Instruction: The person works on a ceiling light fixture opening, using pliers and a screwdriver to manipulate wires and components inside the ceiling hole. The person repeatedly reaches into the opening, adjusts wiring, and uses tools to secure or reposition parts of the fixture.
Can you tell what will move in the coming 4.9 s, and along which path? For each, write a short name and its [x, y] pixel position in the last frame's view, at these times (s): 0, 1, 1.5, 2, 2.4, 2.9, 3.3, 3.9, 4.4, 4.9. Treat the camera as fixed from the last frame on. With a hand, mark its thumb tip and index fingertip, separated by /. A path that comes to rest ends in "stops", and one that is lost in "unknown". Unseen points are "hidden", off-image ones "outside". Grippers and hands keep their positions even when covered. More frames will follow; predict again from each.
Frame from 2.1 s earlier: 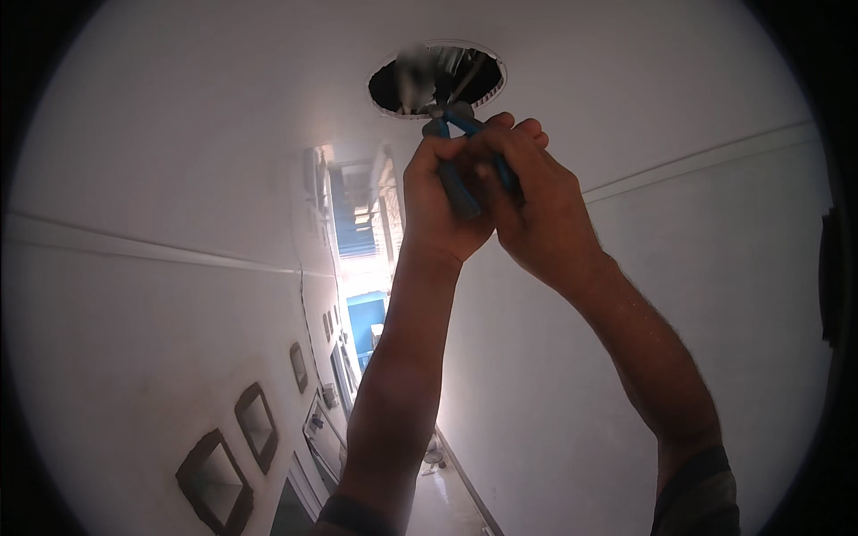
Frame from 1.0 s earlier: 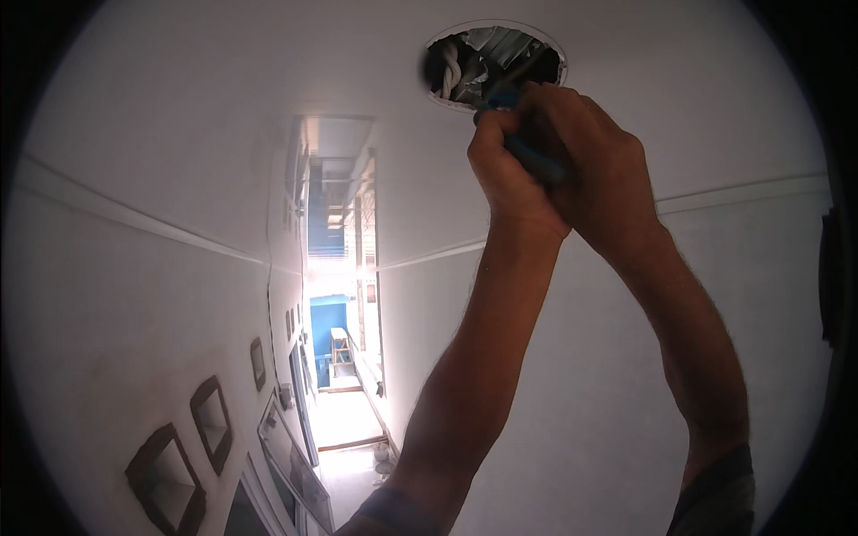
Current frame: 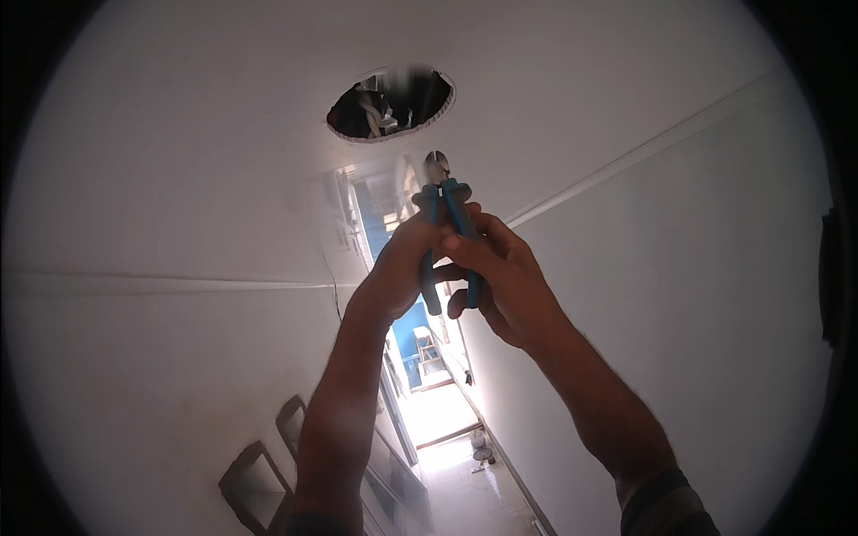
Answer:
blue-handled cutting pliers: [444, 214] [417, 168] [431, 160] [440, 157] [440, 144] [433, 169] [428, 160] [403, 171] [414, 189] [417, 171]
left hand: [444, 218]/[463, 200] [412, 156]/[394, 188] [421, 144]/[408, 186] [424, 142]/[404, 184] [398, 188]/[380, 222] [424, 180]/[420, 199] [420, 175]/[421, 189] [412, 165]/[419, 189] [396, 183]/[405, 206] [401, 167]/[406, 192]
right hand: [454, 236]/[445, 220] [443, 182]/[407, 184] [459, 164]/[425, 172] [456, 166]/[431, 174] [461, 175]/[454, 159] [453, 190]/[440, 194] [437, 179]/[427, 186] [404, 184]/[393, 201] [414, 205]/[404, 222] [426, 186]/[411, 199]

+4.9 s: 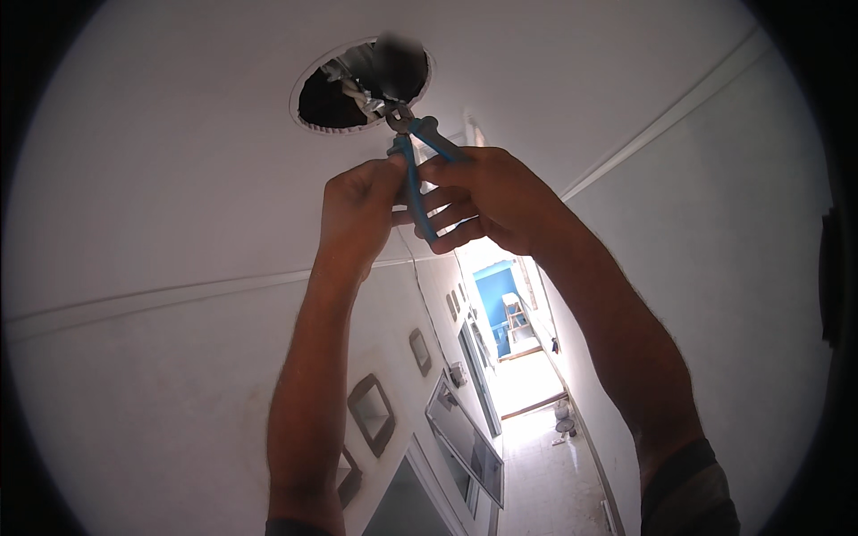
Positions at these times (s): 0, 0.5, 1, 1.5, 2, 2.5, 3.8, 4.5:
blue-handled cutting pliers: [422, 155] [437, 142] [458, 141] [440, 132] [434, 138] [451, 125] [438, 164] [509, 254]
left hand: [401, 155]/[418, 179] [417, 150]/[439, 168] [440, 153]/[467, 173] [415, 142]/[443, 160] [421, 129]/[445, 155] [420, 132]/[455, 151] [388, 161]/[377, 158] [346, 155]/[328, 120]
right hand: [430, 172]/[426, 185] [445, 150]/[454, 172] [483, 139]/[502, 133] [469, 126]/[483, 116] [451, 153]/[482, 155] [474, 163]/[487, 137] [434, 191]/[438, 200] [522, 282]/[510, 276]

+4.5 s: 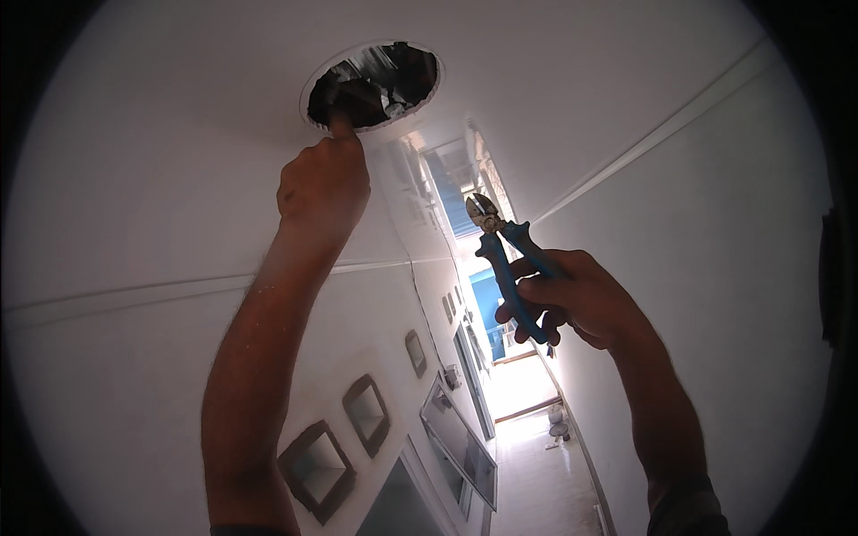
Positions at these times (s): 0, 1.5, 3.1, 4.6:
blue-handled cutting pliers: [511, 257] [565, 423] outside hidden
left hand: [350, 155]/[333, 119] [378, 135]/[364, 144] unknown
right hand: [523, 286]/[510, 279] [568, 436]/[559, 434] outside outside

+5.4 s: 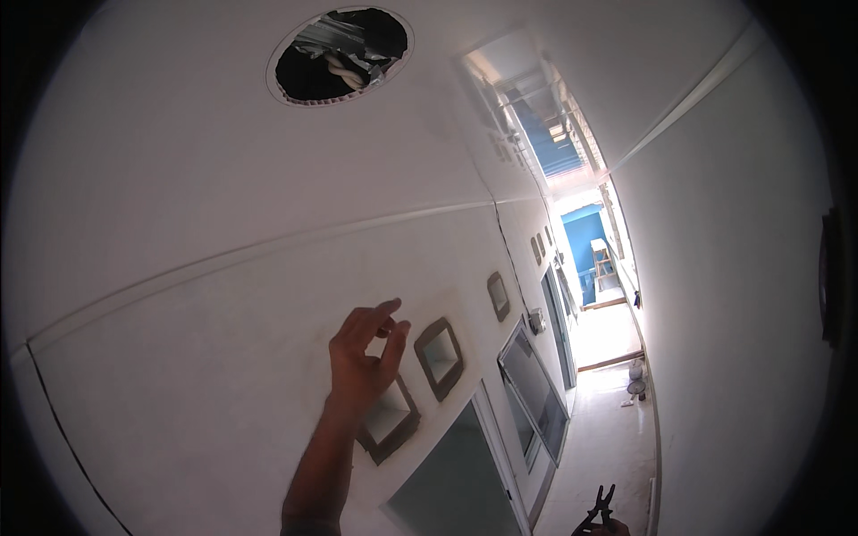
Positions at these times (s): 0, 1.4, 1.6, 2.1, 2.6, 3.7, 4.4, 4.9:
black and green combination pliers: [599, 515] [405, 112] [395, 113] [399, 105] [409, 106] [417, 86] [443, 119] [423, 102]
left hand: [403, 325]/[396, 303] [390, 140]/[418, 138] [389, 141]/[419, 147] [480, 122]/[449, 141] [400, 134]/[435, 128] [429, 117]/[449, 124] [435, 148]/[479, 138] [412, 131]/[451, 133]
right hand: [594, 522]/[591, 513] [410, 142]/[410, 154] [395, 137]/[391, 153] [413, 109]/[418, 144] [426, 116]/[423, 144] [444, 93]/[440, 113] [455, 152]/[472, 154] [445, 110]/[446, 130]

